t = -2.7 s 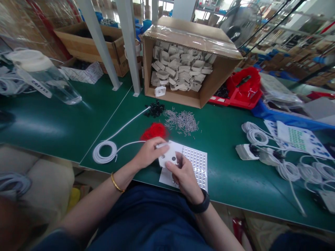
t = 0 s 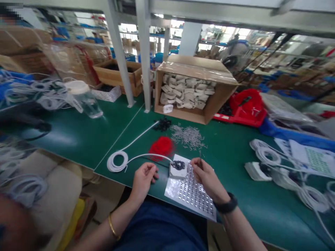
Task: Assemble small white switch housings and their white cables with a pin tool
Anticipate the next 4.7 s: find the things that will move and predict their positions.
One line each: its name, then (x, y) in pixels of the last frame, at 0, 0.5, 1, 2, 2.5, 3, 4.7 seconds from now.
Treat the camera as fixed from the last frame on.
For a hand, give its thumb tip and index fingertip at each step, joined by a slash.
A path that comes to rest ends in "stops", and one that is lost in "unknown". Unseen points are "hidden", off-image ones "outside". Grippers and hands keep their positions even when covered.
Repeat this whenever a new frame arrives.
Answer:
white switch housing with coiled white cable: (178, 168) (178, 173) (176, 173) (175, 169) (139, 157) (171, 175) (177, 166)
thin dark metal pin tool: (200, 160) (188, 162) (187, 169) hidden hidden (213, 162) hidden
left hand: (156, 164)/(156, 168) (171, 163)/(170, 163) (163, 172)/(170, 165) (168, 183)/(167, 166) (179, 166)/(180, 156) (168, 166)/(166, 168) (175, 178)/(171, 178)
right hand: (192, 163)/(192, 163) (186, 165)/(184, 165) (188, 170)/(183, 166) unknown

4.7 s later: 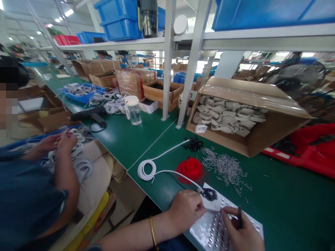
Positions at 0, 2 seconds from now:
white switch housing with coiled white cable: (210, 199) outside
left hand: (206, 215)/(201, 212) outside/(323, 149)

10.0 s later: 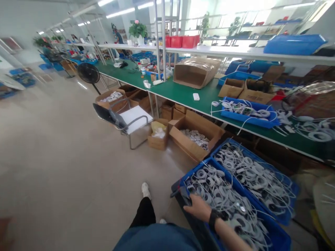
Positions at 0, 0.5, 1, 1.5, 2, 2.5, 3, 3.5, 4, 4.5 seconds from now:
thin dark metal pin tool: hidden hidden (205, 120) (216, 108) (227, 96) (239, 82) (232, 81) (223, 90) (216, 97) (216, 99)
coiled white cable with switch housing: (215, 104) (215, 104) (215, 104) (215, 104) (217, 105) (235, 86) (207, 91) (200, 99) stops

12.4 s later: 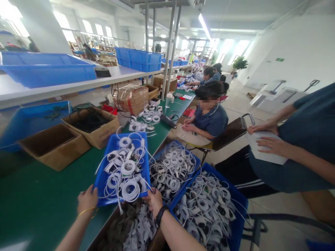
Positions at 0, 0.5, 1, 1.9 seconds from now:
thin dark metal pin tool: hidden (162, 180) (168, 152) (162, 147)
shallow blue tray of white cables: (125, 167) (128, 170) (134, 158) (135, 156)
left hand: (94, 187)/(93, 187) (103, 198)/(105, 207) (127, 178)/(125, 178) (119, 169)/(116, 171)

